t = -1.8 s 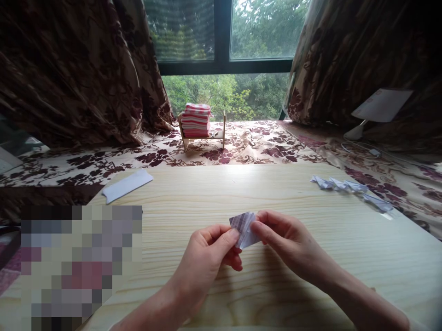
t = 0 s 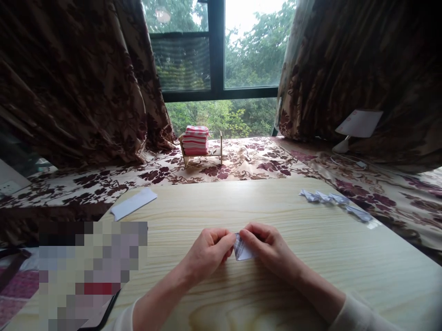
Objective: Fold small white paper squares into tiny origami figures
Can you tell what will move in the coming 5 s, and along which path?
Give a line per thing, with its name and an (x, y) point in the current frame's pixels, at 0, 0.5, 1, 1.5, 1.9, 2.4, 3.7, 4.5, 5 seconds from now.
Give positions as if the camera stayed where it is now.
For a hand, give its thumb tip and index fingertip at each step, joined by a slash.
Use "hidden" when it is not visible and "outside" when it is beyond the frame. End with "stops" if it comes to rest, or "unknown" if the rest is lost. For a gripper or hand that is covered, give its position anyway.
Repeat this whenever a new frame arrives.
small folded white paper square: (243, 248) (242, 249) (250, 233) (239, 260) (241, 258) (239, 248) (238, 252) (240, 249) (244, 250)
left hand: (239, 237)/(230, 258) (243, 243)/(235, 262) (241, 254)/(238, 269) (231, 245)/(225, 260) (232, 243)/(227, 260) (236, 243)/(230, 260) (236, 238)/(233, 256) (238, 242)/(237, 262) (239, 245)/(235, 265)
right hand: (240, 232)/(245, 249) (239, 233)/(244, 248) (247, 224)/(252, 240) (235, 244)/(242, 260) (236, 243)/(243, 259) (240, 232)/(246, 252) (238, 237)/(246, 256) (239, 235)/(246, 253) (246, 227)/(256, 254)

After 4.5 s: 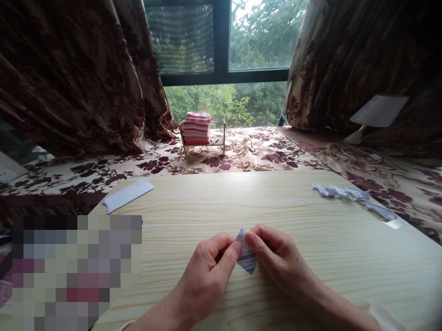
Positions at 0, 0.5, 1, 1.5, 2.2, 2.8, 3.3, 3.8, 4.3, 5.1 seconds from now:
small folded white paper square: (246, 252) (250, 254) (238, 266) (235, 265) (244, 247) (232, 237) (248, 255) (245, 243) (239, 240) (241, 227)
left hand: (244, 245)/(242, 268) (244, 248)/(239, 272) (240, 242)/(236, 263) (232, 235)/(230, 257) (236, 240)/(236, 264) (227, 236)/(225, 257) (240, 249)/(230, 273) (236, 241)/(232, 264) (231, 237)/(229, 259) (250, 238)/(250, 239)
right hand: (245, 236)/(252, 256) (253, 227)/(264, 257) (239, 252)/(256, 274) (238, 251)/(255, 274) (241, 242)/(250, 262) (256, 223)/(253, 240) (251, 229)/(263, 255) (247, 233)/(258, 257) (255, 224)/(252, 243) (250, 225)/(248, 237)

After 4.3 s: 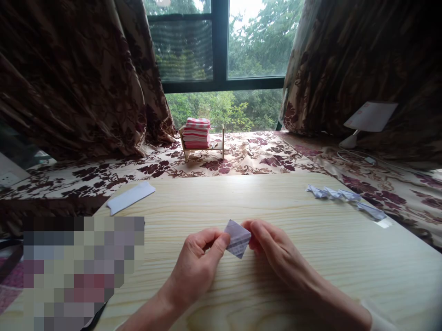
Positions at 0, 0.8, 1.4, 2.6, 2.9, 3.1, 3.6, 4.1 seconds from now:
small folded white paper square: (237, 238) (239, 227) (241, 245) (236, 252) (235, 248) (234, 247) stops
left hand: (229, 235)/(228, 256) (247, 237)/(247, 238) (247, 254)/(249, 260) (247, 255)/(239, 269) (241, 252)/(235, 264) (241, 251)/(240, 262) (241, 251)/(236, 262) (240, 248)/(235, 260)
right hand: (251, 223)/(249, 242) (247, 224)/(246, 236) (249, 240)/(245, 233) (248, 247)/(243, 251) (252, 247)/(244, 254) stops

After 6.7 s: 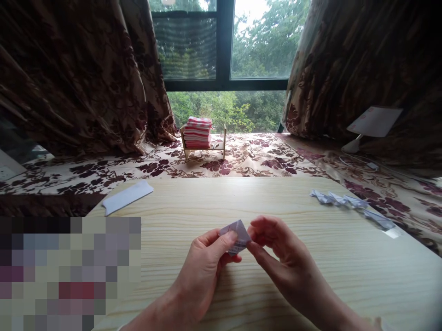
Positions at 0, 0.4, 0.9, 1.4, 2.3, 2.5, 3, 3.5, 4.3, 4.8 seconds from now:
small folded white paper square: (235, 237) (235, 241) (237, 247) (240, 248) (246, 258) (247, 261) (249, 262) (240, 256) (251, 276) (242, 251)
left hand: (240, 232)/(247, 233) (239, 235)/(247, 238) (242, 238)/(251, 244) (250, 241)/(255, 248) (254, 250)/(256, 265) (256, 253)/(257, 269) (257, 257)/(256, 274) (248, 253)/(244, 271) (267, 267)/(259, 288) (251, 245)/(255, 255)
right hand: (251, 243)/(250, 228) (253, 249)/(240, 240) (252, 245)/(244, 243) (252, 242)/(249, 246) (250, 240)/(252, 256) (251, 240)/(256, 259) (250, 244)/(258, 262) (247, 248)/(251, 262) (250, 249)/(266, 273) (257, 236)/(261, 259)

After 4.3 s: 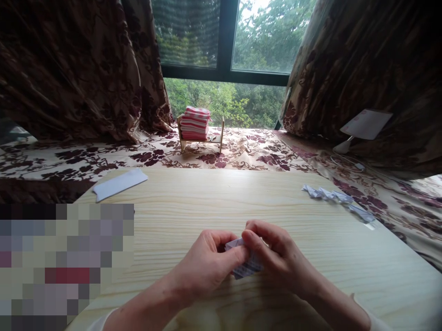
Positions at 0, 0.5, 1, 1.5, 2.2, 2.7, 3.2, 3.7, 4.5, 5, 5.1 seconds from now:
small folded white paper square: (244, 258) (236, 236) (234, 238) (235, 239) (233, 240) (231, 239) (229, 238) (229, 240) (230, 237) stops
left hand: (260, 250)/(250, 269) (245, 230)/(248, 240) (245, 236)/(247, 243) (244, 240)/(248, 247) (241, 242)/(244, 250) (239, 242)/(240, 252) (239, 238)/(239, 248) (238, 243)/(235, 252) (239, 233)/(240, 252) (238, 231)/(231, 252) (239, 231)/(232, 252)
right hand: (244, 234)/(258, 256) (251, 222)/(254, 244) (248, 232)/(243, 224) (246, 241)/(242, 236) (247, 241)/(240, 238) (250, 240)/(240, 243) (249, 241)/(235, 241) (249, 243)/(234, 243) (243, 234)/(242, 244) (246, 233)/(249, 243) (245, 233)/(249, 244)

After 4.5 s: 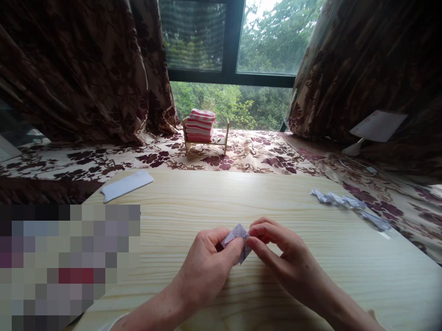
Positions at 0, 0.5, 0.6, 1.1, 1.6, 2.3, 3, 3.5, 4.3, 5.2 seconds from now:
small folded white paper square: (237, 243) (238, 241) (238, 241) (238, 243) (238, 245) (239, 251) (235, 234) (234, 235) (237, 239) (243, 247)
left hand: (247, 239)/(248, 259) (246, 237)/(239, 258) (247, 237)/(240, 258) (248, 244)/(247, 260) (249, 245)/(242, 263) (250, 243)/(250, 267) (241, 230)/(247, 228) (242, 230)/(248, 234) (242, 228)/(251, 236) (255, 242)/(258, 257)
right hand: (251, 240)/(249, 250) (254, 238)/(257, 249) (253, 239)/(257, 250) (251, 238)/(253, 250) (250, 237)/(251, 252) (248, 240)/(248, 248) (247, 247)/(249, 228) (253, 241)/(244, 235) (255, 242)/(246, 240) (252, 238)/(250, 243)

